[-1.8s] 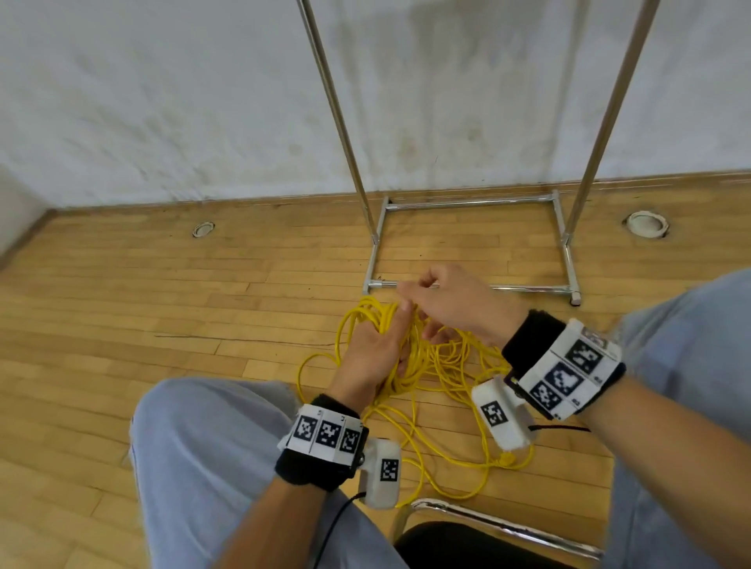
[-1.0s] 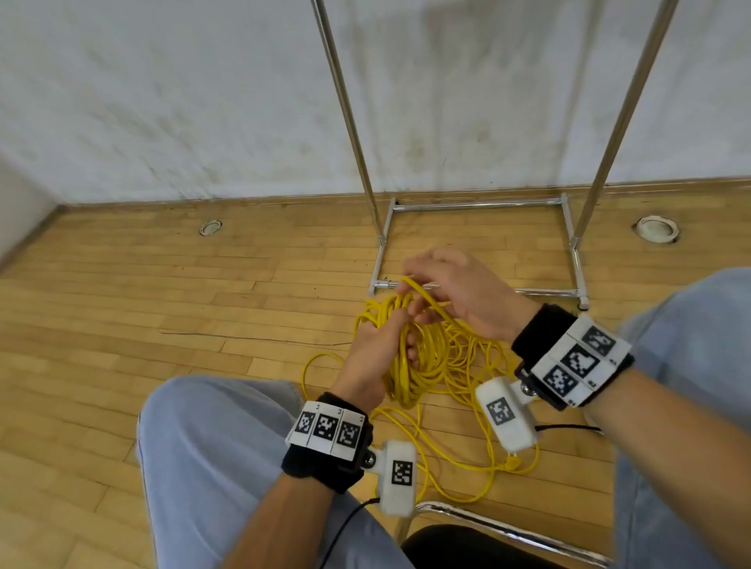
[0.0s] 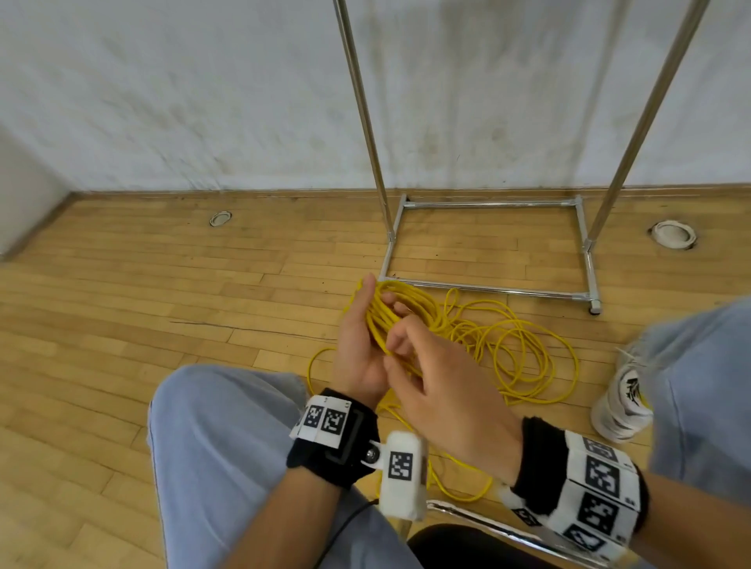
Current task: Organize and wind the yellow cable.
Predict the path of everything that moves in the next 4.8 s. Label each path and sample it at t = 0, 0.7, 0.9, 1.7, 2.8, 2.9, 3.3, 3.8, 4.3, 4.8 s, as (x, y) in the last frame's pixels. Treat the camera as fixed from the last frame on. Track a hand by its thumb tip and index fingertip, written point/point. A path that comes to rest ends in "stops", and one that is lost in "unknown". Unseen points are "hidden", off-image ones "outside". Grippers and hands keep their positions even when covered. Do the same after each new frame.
yellow cable coil: (399, 314) (394, 315) (410, 348) (442, 366) (426, 350) (413, 335) (403, 322) (382, 312) (410, 348) (437, 372)
left hand: (370, 277)/(391, 293) (374, 280)/(370, 286) (412, 322)/(393, 321) (457, 323)/(453, 343) (395, 304)/(436, 332) (387, 298)/(429, 327) (400, 292)/(408, 290) (343, 273)/(360, 277) (403, 307)/(412, 319) (458, 355)/(453, 360)
right hand: (382, 360)/(388, 352) (454, 326)/(472, 347) (495, 305)/(504, 332) (467, 278)/(465, 293) (407, 329)/(423, 326) (410, 334)/(426, 332) (412, 359)/(421, 357) (428, 391)/(473, 410) (463, 357)/(475, 357) (447, 293)/(456, 314)

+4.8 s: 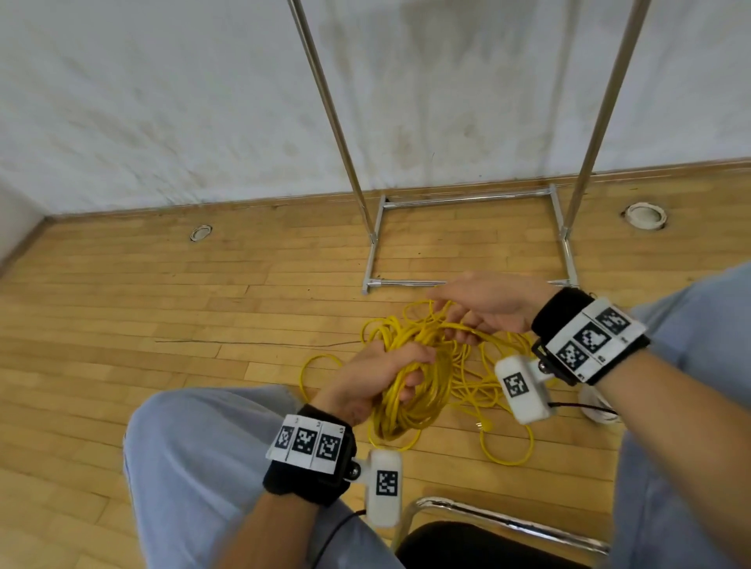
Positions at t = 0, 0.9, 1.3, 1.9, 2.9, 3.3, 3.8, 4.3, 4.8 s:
yellow cable coil: (417, 373) (400, 362) (375, 339) (353, 317) (427, 365) (434, 355) (386, 340) (359, 335) (380, 338)
left hand: (436, 355)/(431, 360) (383, 312)/(408, 331) (363, 295)/(362, 313) (315, 283)/(324, 288) (433, 355)/(439, 357) (458, 399)/(431, 396) (425, 372)/(398, 368) (397, 322)/(397, 349) (366, 299)/(384, 317)
right hand: (422, 294)/(433, 314) (376, 318)/(393, 323) (382, 345)/(393, 345) (416, 353)/(448, 392) (441, 295)/(475, 328) (432, 288)/(460, 317) (437, 332)/(463, 351) (377, 310)/(374, 296) (391, 327)/(396, 331)

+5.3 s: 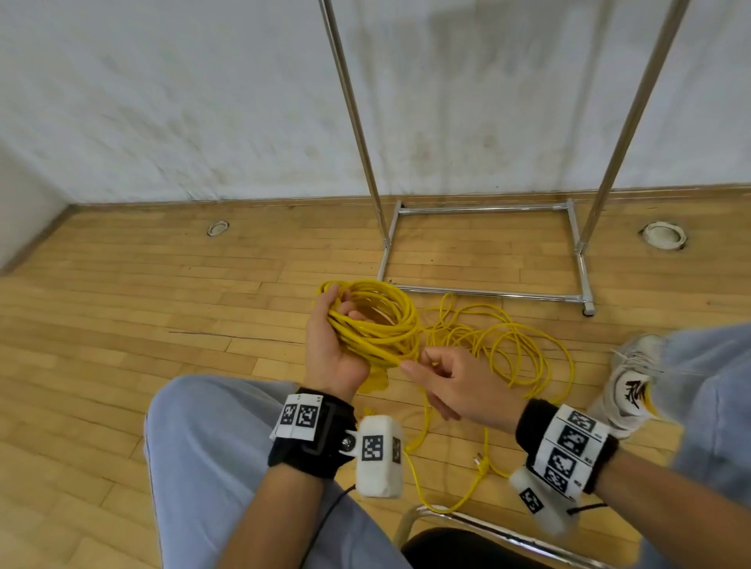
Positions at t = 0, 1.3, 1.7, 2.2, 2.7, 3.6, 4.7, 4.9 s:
yellow cable coil: (375, 323) (401, 343) (412, 344) (398, 361) (389, 344) (366, 315) (389, 336) (382, 336)
left hand: (342, 286)/(349, 294) (423, 327)/(419, 336) (446, 366)/(429, 375) (429, 340)/(434, 356) (380, 294)/(394, 313) (339, 290)/(343, 289) (390, 310)/(380, 320) (371, 304)/(362, 315)
right hand: (404, 363)/(428, 384) (422, 283)/(433, 317) (432, 278)/(430, 305) (392, 309)/(397, 291) (399, 335)/(401, 334) (420, 404)/(449, 416) (448, 361)/(461, 383) (408, 388)/(399, 436)

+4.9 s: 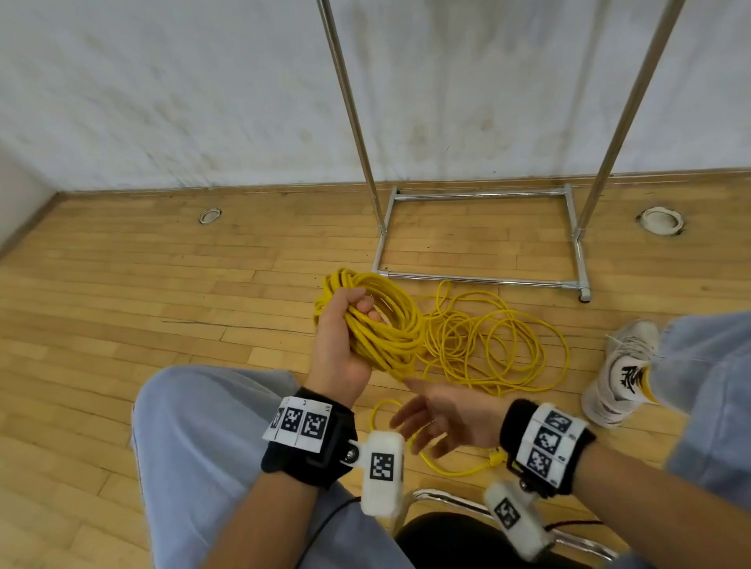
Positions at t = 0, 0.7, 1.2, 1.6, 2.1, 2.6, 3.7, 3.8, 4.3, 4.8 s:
yellow cable coil: (378, 323) (409, 319) (413, 324) (413, 324) (413, 318) (403, 315) (405, 304) (395, 309) (428, 351) (426, 341)
left hand: (366, 290)/(357, 301) (393, 294)/(382, 297) (395, 298)/(386, 300) (400, 298)/(388, 301) (391, 294)/(391, 293) (374, 289)/(383, 284) (369, 280)/(377, 289) (360, 282)/(363, 294) (420, 318)/(424, 329) (420, 313)/(417, 322)
right hand: (404, 375)/(395, 423) (387, 410)/(377, 401) (395, 431)/(378, 413) (411, 432)/(377, 426) (397, 381)/(393, 367) (396, 369)/(389, 380) (405, 350)/(409, 369) (404, 365)/(404, 376) (424, 341)/(435, 313) (514, 243)/(509, 244)

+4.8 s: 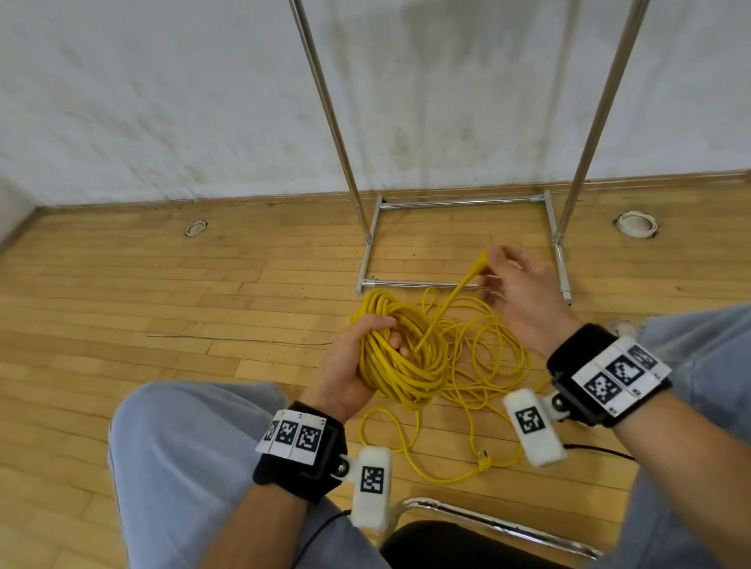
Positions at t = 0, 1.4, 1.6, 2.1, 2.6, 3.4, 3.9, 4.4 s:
yellow cable coil: (405, 350) (373, 353) (380, 346) (382, 328) (350, 341) (363, 302) (374, 315) (374, 310)
left hand: (398, 322)/(396, 332) (392, 336)/(385, 344) (378, 303)/(388, 314) (382, 320)/(389, 322) (368, 321)/(369, 326) (351, 299)/(354, 294) (371, 311)/(367, 309) (371, 313)/(363, 309)
right hand: (488, 251)/(484, 252) (403, 367)/(404, 371) (416, 324)/(424, 342) (437, 280)/(445, 304) (414, 291)/(410, 315) (384, 382)/(401, 399) (404, 338)/(388, 335) (391, 414)/(373, 401)

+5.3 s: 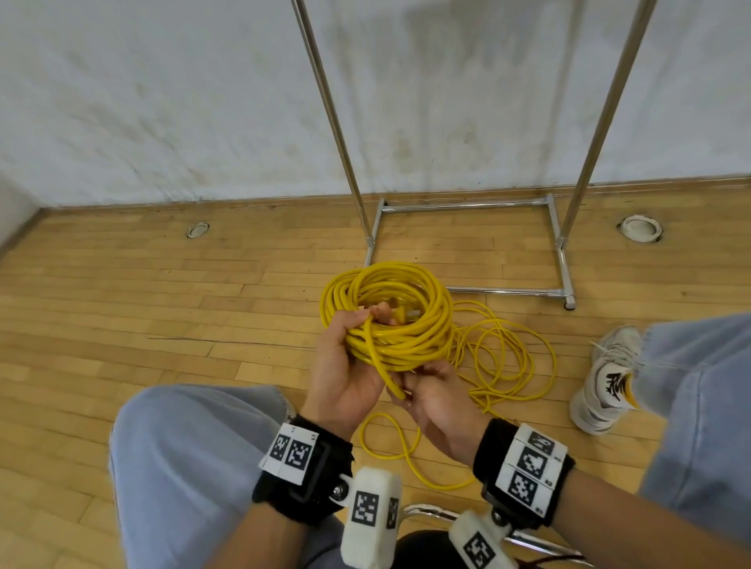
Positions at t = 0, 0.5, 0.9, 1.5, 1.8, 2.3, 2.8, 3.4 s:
yellow cable coil: (390, 317) (384, 311) (373, 318) (381, 317) (380, 320) (382, 340) (400, 361) (394, 341)
left hand: (374, 313)/(380, 306) (368, 317)/(392, 304) (363, 319)/(377, 311) (374, 318)/(394, 319) (374, 319)/(388, 320) (386, 336)/(403, 330) (412, 366)/(405, 357) (383, 339)/(393, 334)
right hand: (391, 376)/(386, 373) (398, 354)/(396, 374) (398, 364)/(399, 374) (404, 356)/(391, 361) (406, 353)/(401, 367) (399, 344)/(395, 331) (421, 305)/(419, 305) (469, 288)/(460, 291)

